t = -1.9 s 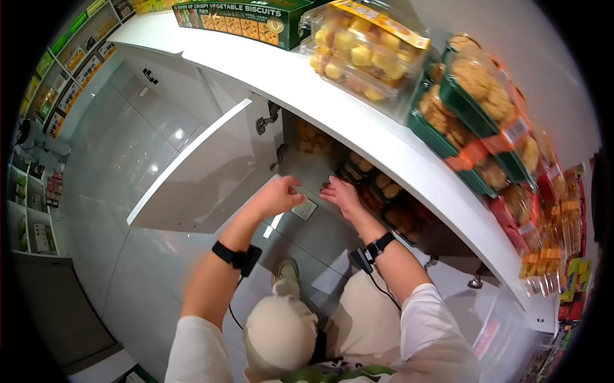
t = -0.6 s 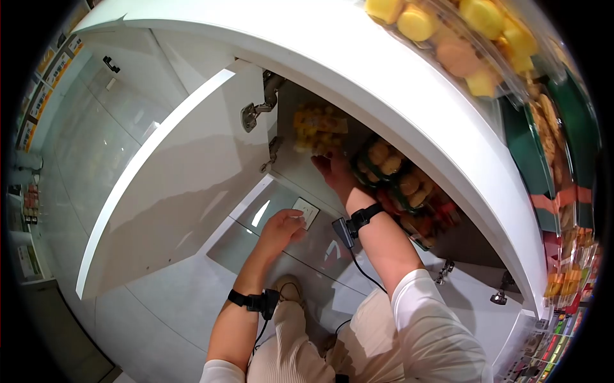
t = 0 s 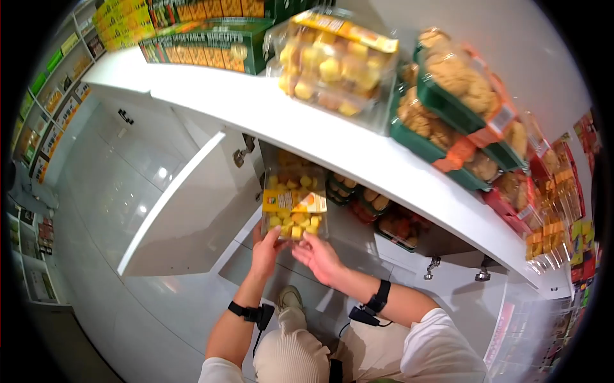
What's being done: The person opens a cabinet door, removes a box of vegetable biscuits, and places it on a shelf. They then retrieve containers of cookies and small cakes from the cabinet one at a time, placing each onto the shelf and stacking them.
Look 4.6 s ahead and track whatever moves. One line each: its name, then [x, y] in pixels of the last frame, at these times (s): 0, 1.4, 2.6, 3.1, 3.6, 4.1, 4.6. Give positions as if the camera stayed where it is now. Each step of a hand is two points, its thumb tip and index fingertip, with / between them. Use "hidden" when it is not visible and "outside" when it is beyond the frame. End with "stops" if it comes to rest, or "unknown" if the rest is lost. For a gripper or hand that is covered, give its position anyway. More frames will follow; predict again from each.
clear box of small yellow cakes: [295, 198] [354, 8] [347, 21] [341, 29] stops
left hand: [276, 225]/[269, 215] outside [299, 46]/[273, 9] [284, 71]/[253, 39] [301, 217]/[299, 218] [271, 223]/[274, 223] [271, 222]/[273, 223]
right hand: [307, 232]/[302, 242] [388, 19]/[393, 31] [378, 56]/[402, 48] [382, 134]/[408, 98] [306, 223]/[304, 223] [307, 185]/[308, 184] [305, 158]/[300, 165]

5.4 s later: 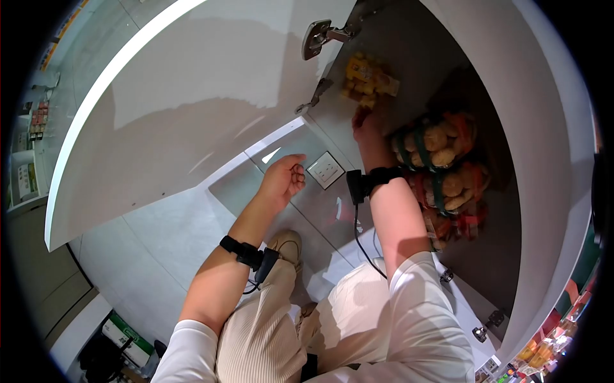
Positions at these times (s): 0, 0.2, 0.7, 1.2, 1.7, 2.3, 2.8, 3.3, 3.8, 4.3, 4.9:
clear box of small yellow cakes: [369, 80] [370, 82] [345, 121] [343, 146] [337, 219] hidden hidden hidden hidden hidden hidden
left hand: [301, 155]/[303, 157] [302, 156]/[304, 158] [303, 165]/[305, 168] [310, 157]/[300, 154] [288, 213]/[284, 184] unknown
right hand: [379, 98]/[366, 100] [372, 100]/[363, 104] [346, 144]/[340, 147] [350, 171]/[344, 171] [359, 255]/[351, 249] unknown

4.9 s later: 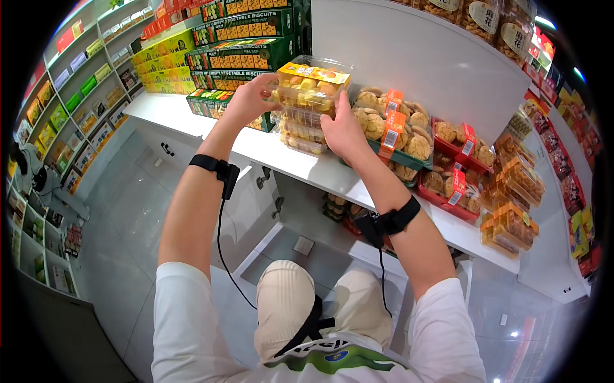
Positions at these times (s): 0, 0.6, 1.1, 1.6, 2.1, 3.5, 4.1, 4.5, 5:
green cookie tray with orange band: [360, 211] [360, 211] hidden hidden hidden [359, 220] [361, 222] [369, 228] [356, 237]
left hand: [280, 106]/[276, 75] [285, 108]/[264, 71] [283, 133]/[251, 96] [220, 229]/[191, 203] [261, 249]/[247, 229] [320, 269]/[316, 253] [325, 266]/[321, 250] [341, 258]/[327, 243] [351, 238]/[352, 234]
right hand: [324, 114]/[345, 92] [328, 128]/[343, 105] [323, 152]/[315, 128] [323, 186]/[316, 178] [330, 180]/[323, 174] [369, 209]/[370, 214] [368, 211]/[370, 214] [376, 219]/[370, 223] [356, 246]/[347, 244]

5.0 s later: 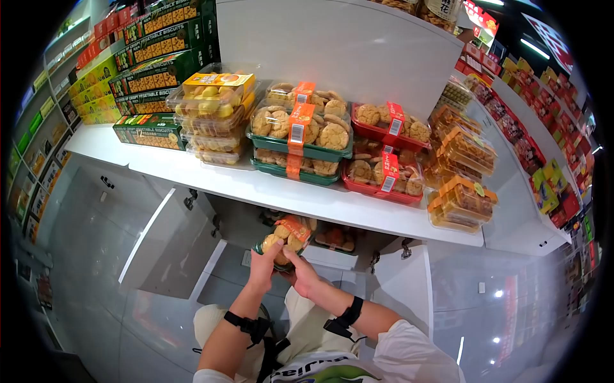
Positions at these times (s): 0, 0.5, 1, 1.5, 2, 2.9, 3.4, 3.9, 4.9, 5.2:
green cookie tray with orange band: [286, 238] [253, 268] [252, 270] [280, 202] [319, 60] [312, 75] stops
left hand: [279, 241]/[281, 236] [223, 262]/[229, 256] [213, 261]/[223, 247] [245, 235]/[224, 157] [293, 56]/[273, 41] [291, 71]/[281, 76] [272, 85]/[260, 71] [273, 80]/[262, 66] [261, 237]/[259, 231] [259, 242]/[254, 233]
right hand: [288, 247]/[281, 246] [298, 284]/[290, 271] [294, 264]/[282, 247] [359, 210]/[347, 179] [347, 67]/[367, 58] [333, 93]/[362, 75] [340, 104]/[367, 73] [345, 105]/[367, 83] [277, 208]/[282, 208] [280, 204]/[279, 210]

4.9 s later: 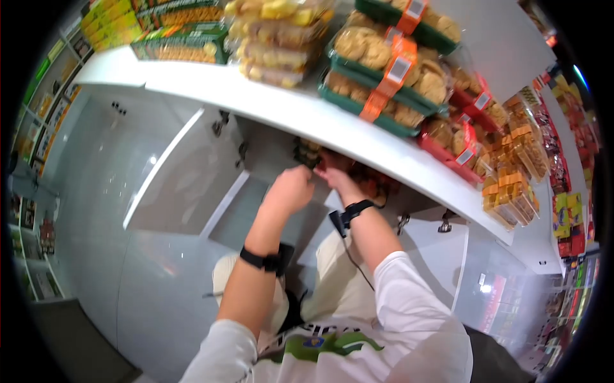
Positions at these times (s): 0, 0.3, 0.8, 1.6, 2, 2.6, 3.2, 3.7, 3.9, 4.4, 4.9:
green cookie tray with orange band: [308, 150] [309, 158] hidden hidden [314, 162] [330, 191] [327, 210] [325, 241] [331, 243] [363, 192] [443, 81]
left hand: [307, 181]/[304, 173] [306, 188]/[300, 175] [301, 186]/[295, 174] [301, 191]/[294, 178] [300, 191]/[290, 177] [300, 166]/[280, 169] [291, 178]/[289, 174] [323, 199]/[316, 177] [340, 200]/[322, 172] [318, 199]/[301, 162] outside/[391, 16]

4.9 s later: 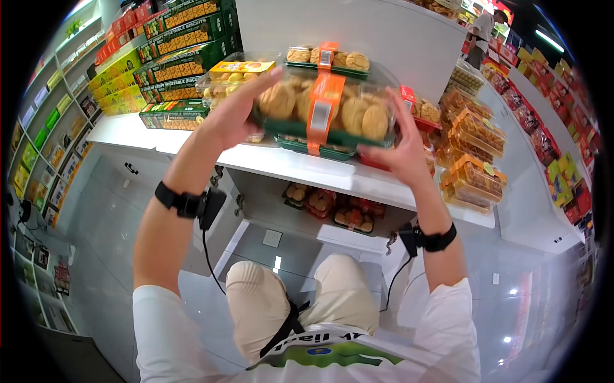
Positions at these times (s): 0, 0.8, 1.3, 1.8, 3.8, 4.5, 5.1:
green cookie tray with orange band: [324, 110] [323, 81] stops
green cookie tray with orange band: [296, 195] [296, 195] [296, 195] [296, 195] [289, 195] [273, 214] [280, 220]
left hand: [277, 71]/[285, 82] [304, 94]/[270, 62] [292, 99]/[270, 80] [286, 113]/[266, 95] [275, 220]/[267, 212] [258, 193]/[258, 196] [239, 206]/[242, 199]
right hand: [358, 149]/[386, 89] [350, 102]/[380, 71] [347, 107]/[364, 95] [354, 129]/[376, 112] [292, 200]/[289, 201] [301, 229]/[303, 227] [316, 211]/[312, 209]

